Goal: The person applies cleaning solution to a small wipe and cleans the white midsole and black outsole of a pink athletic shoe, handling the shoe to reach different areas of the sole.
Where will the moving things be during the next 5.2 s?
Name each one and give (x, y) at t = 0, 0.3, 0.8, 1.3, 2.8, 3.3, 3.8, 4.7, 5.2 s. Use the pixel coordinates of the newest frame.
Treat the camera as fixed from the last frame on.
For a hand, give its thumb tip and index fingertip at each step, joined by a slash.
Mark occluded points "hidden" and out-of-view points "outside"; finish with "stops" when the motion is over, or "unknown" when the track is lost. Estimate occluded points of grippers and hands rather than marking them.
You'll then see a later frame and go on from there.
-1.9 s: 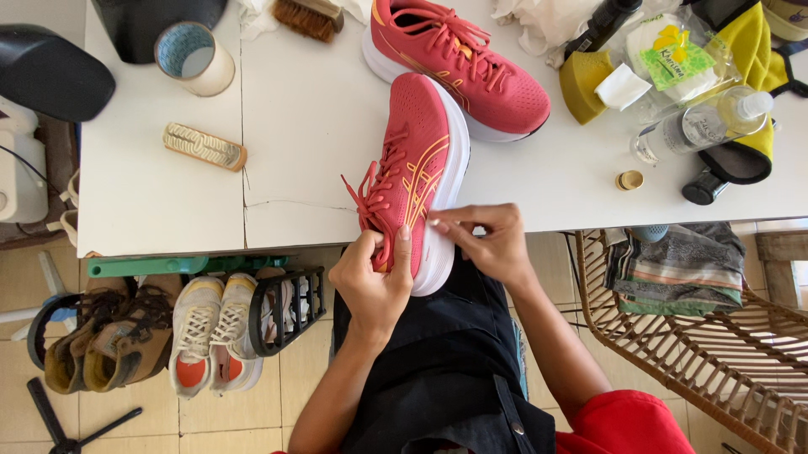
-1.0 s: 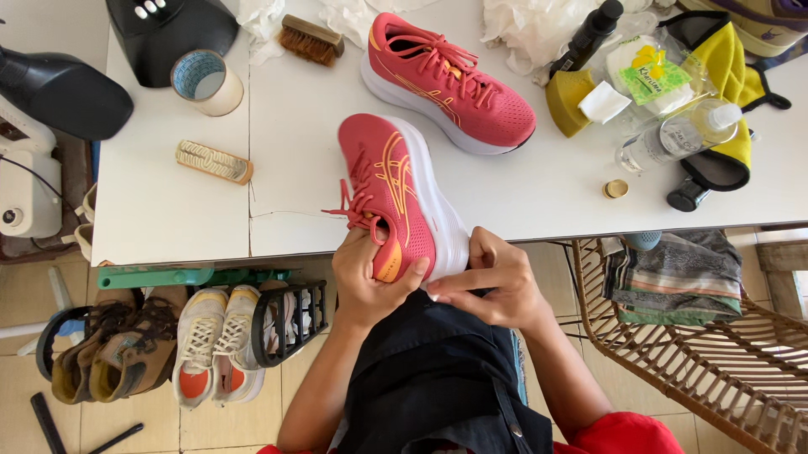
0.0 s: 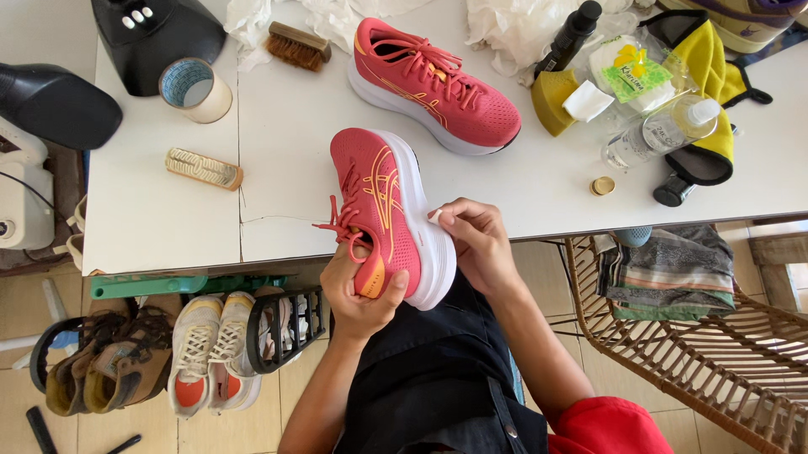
pink athletic shoe: (390, 214) (388, 217) (383, 215) (392, 209) (372, 227) (381, 240) (421, 236) (397, 251) (395, 248)
small white wipe: (434, 217) (438, 294) (434, 278) (429, 297) (424, 286) (425, 207) (451, 191) (416, 190) (413, 184)
left hand: (401, 273)/(388, 262) (398, 277)/(383, 264) (387, 272)/(376, 264) (405, 249)/(394, 240) (428, 271)/(376, 229) (419, 293)/(377, 248) (442, 243)/(403, 230) (393, 238)/(375, 240) (392, 234)/(375, 236)
right hand: (442, 215)/(435, 219) (442, 295)/(438, 287) (430, 281)/(433, 276) (434, 291)/(431, 290) (430, 285)/(424, 278) (429, 202)/(419, 217) (456, 192)/(456, 198) (418, 182)/(417, 195) (418, 177)/(417, 189)

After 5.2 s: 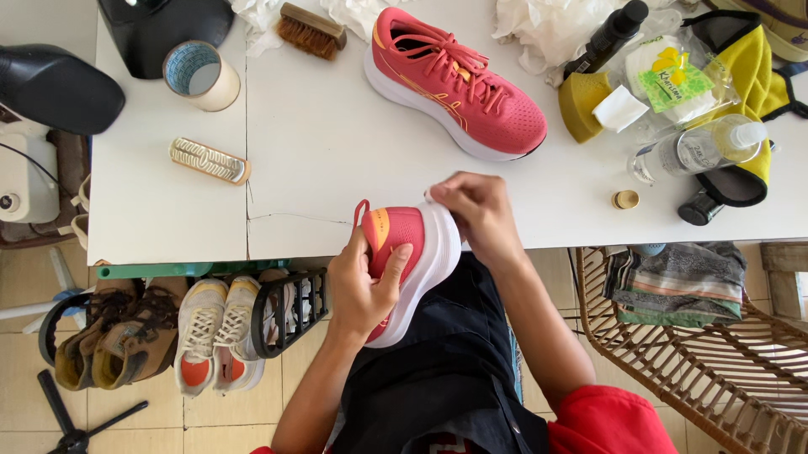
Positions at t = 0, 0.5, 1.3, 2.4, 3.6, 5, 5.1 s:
pink athletic shoe: (408, 262) (398, 265) (393, 266) (394, 269) (409, 274) (388, 262) (391, 263)
small white wipe: (429, 195) (418, 257) (416, 235) (428, 257) (417, 222) (416, 301) (411, 275)
left hand: (405, 248)/(387, 248) (382, 215)/(376, 222) (377, 219)/(375, 225) (376, 227)/(371, 223) (407, 233)/(381, 227) (392, 228)/(349, 208) (392, 231)/(350, 212)
right hand: (435, 188)/(433, 201) (421, 259)/(418, 252) (413, 236)/(414, 229) (425, 262)/(426, 254) (420, 222)/(417, 212) (419, 305)/(414, 302) (418, 276)/(414, 273)

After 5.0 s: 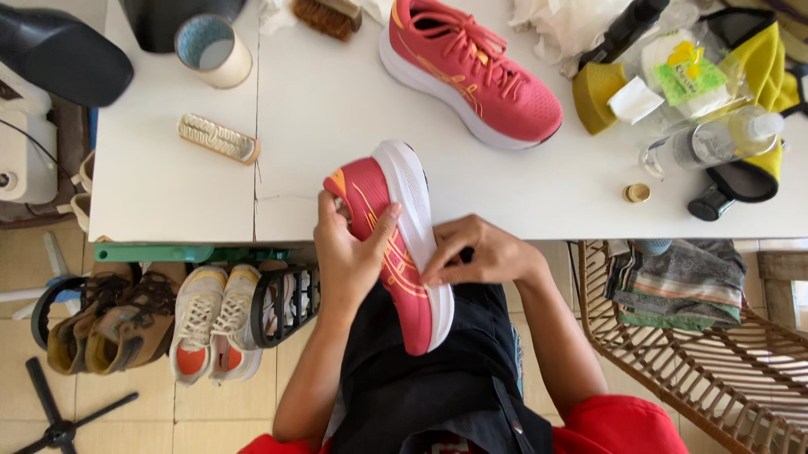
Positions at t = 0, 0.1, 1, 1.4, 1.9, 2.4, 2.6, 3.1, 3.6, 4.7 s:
pink athletic shoe: (398, 242) (401, 243) (384, 227) (391, 226) (390, 219) (388, 221) (385, 223) (381, 224) (391, 228) (375, 231)
small white wipe: (425, 282) (421, 256) (439, 265) (437, 260) (461, 289) (469, 317) (467, 286) (470, 282) (472, 298) (413, 237)
left hand: (405, 206)/(360, 187) (404, 210)/(361, 191) (385, 208)/(326, 180) (397, 203)/(329, 179) (391, 193)/(327, 171) (386, 192)/(317, 174) (383, 189)/(317, 174) (377, 199)/(312, 176) (397, 211)/(319, 182) (377, 220)/(317, 184)
right hand: (428, 286)/(424, 283) (428, 257)/(424, 254) (439, 269)/(441, 268) (436, 263)/(433, 259) (466, 294)/(460, 295) (474, 317)/(468, 321) (473, 292)/(464, 293) (472, 299)/(470, 301) (473, 310)/(467, 309) (411, 245)/(412, 242)

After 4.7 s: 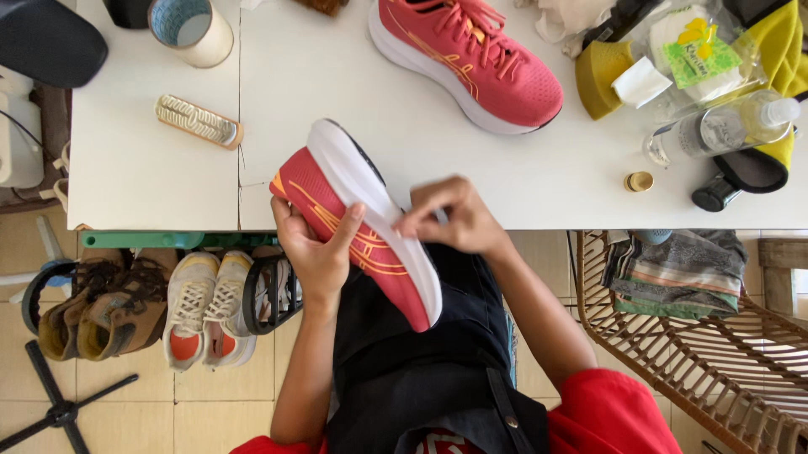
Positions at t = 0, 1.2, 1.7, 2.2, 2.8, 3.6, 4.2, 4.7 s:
pink athletic shoe: (362, 223) (403, 250) (418, 236) stops
small white wipe: (400, 231) (453, 213) (449, 192) (404, 201) (396, 227) (394, 219) (457, 197) (395, 265)
left hand: (364, 212)/(301, 173) (333, 201)/(358, 161) (402, 155)/(404, 135) (377, 152)/(407, 137) (372, 159)/(404, 141) (388, 173)/(402, 142) stops
right hand: (398, 240)/(399, 236) (469, 207)/(458, 205) (438, 205)/(441, 189) (411, 205)/(403, 208) (401, 224)/(400, 231) (402, 226)/(392, 230) (466, 191)/(456, 195) (407, 254)/(396, 267)

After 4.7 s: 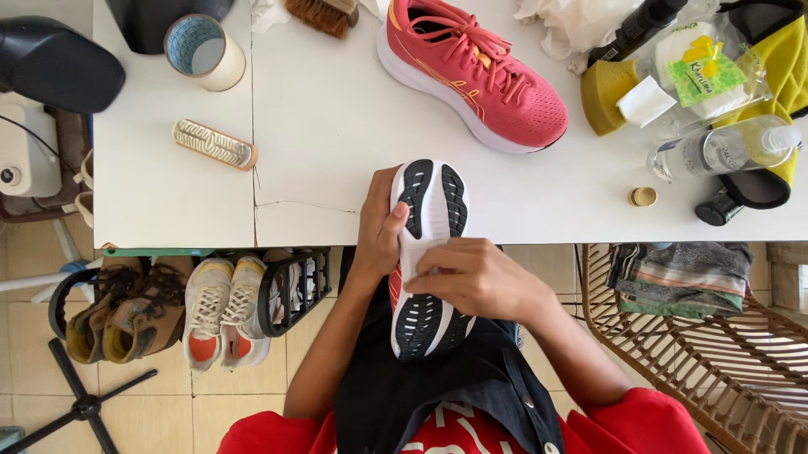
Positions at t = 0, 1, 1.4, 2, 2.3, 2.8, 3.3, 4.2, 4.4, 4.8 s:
pink athletic shoe: (431, 259) (428, 252) (428, 252) (431, 251) (424, 230) (426, 218) stops
small white wipe: (408, 289) (416, 234) (462, 238) (448, 269) (436, 222) (451, 234) (449, 216) (452, 190) (452, 176) (450, 165)
left hand: (403, 202)/(414, 169) (395, 202)/(411, 169) (400, 205)/(410, 164) (418, 220)/(422, 162) (391, 183)/(397, 139) (403, 182)/(402, 134) (401, 184)/(401, 134) (392, 189)/(395, 137) (404, 196)/(406, 142) (401, 192)/(403, 140)
right hand: (419, 278)/(409, 290) (426, 234)/(418, 236) (465, 240)/(462, 240) (453, 264)/(453, 272) (446, 219)/(436, 224) (456, 229)/(450, 236) (456, 216)/(450, 221) (453, 193)/(451, 188) (455, 175)/(453, 170) (453, 163)/(450, 158)

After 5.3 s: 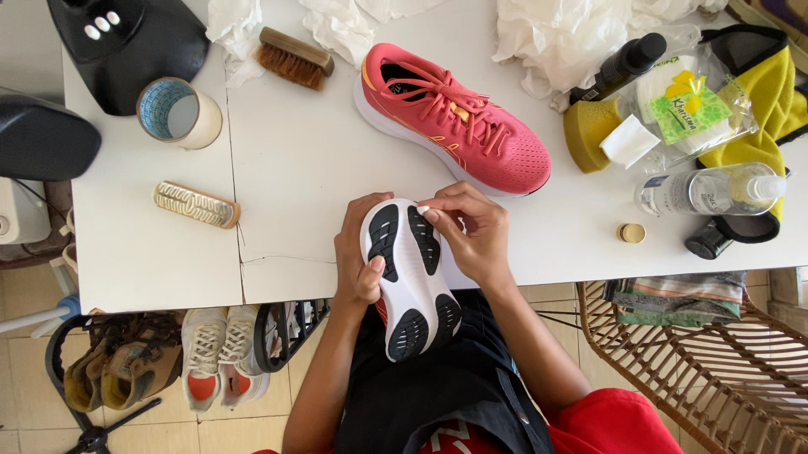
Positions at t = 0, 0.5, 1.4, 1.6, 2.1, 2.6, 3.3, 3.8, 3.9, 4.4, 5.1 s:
pink athletic shoe: (408, 277) (415, 284) (425, 299) (424, 300) (376, 270) (375, 288) (377, 286) (417, 337) (420, 343) (418, 329) (419, 325)
small white wipe: (423, 209) (412, 227) (402, 277) (407, 250) (508, 232) (469, 262) (487, 283) (484, 268) (460, 270) (473, 265) (466, 283)
left hand: (381, 261)/(385, 202) (424, 277)/(400, 204) (432, 280)/(411, 215) (435, 287)/(416, 220) (329, 260)/(274, 228) (369, 291)/(319, 253) (392, 314)/(385, 253) (443, 367)/(364, 289) (446, 353)/(378, 289) (393, 302)/(405, 251) (394, 299)/(402, 249)
right hand: (424, 207)/(421, 203) (413, 226)/(413, 220) (410, 268)/(408, 273) (414, 247)/(414, 247) (518, 231)/(509, 228) (474, 262)/(469, 257) (498, 289)/(488, 280) (492, 273)/(487, 264) (473, 272)/(466, 266) (481, 263)/(477, 260) (468, 285)/(468, 279)

